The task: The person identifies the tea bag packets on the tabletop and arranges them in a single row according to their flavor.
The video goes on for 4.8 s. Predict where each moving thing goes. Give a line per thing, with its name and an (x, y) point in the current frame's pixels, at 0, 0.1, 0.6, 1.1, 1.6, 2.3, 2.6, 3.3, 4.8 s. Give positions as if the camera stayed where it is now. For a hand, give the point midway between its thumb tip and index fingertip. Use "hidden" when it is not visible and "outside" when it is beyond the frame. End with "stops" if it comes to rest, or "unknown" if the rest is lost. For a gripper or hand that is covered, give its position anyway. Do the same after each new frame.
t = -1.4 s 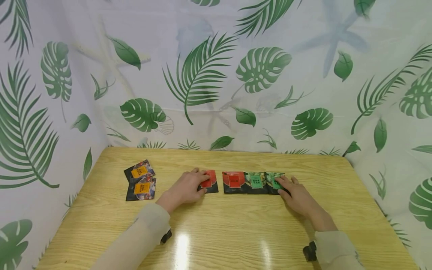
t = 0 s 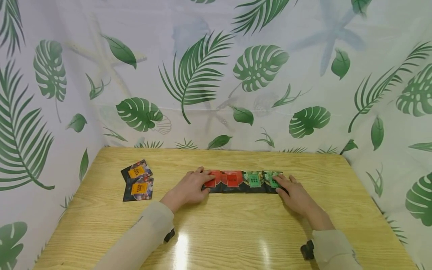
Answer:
left hand: (220, 178) (220, 178) (219, 177) (208, 173) (187, 168) (162, 172) (155, 175) (155, 182) (165, 183)

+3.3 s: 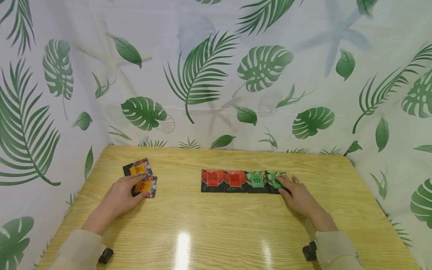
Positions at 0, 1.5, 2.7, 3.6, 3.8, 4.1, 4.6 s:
orange-label tea packet: (144, 187) (149, 189) (160, 190) (169, 187) (172, 186) (177, 183) (183, 181)
left hand: (159, 180) (168, 182) (173, 182) (182, 181) (185, 180) (189, 178) (194, 176)

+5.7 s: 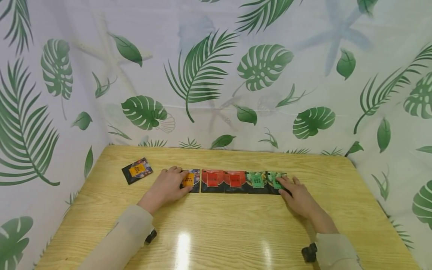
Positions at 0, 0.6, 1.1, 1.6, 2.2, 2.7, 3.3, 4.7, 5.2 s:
orange-label tea packet: (137, 170) (137, 170) (137, 170) (137, 170) (137, 170) (137, 169) (138, 171) (146, 177) (147, 177)
left hand: (200, 175) (200, 175) (201, 175) (195, 174) (173, 170) (157, 166) (154, 165) (158, 172) (162, 173)

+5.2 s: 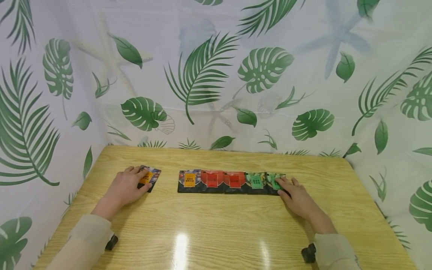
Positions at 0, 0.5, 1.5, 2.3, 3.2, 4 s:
orange-label tea packet: (146, 178) (149, 179) (155, 180) (160, 181) (167, 180) hidden
left hand: (162, 173) (164, 175) (171, 176) (176, 175) (182, 174) unknown

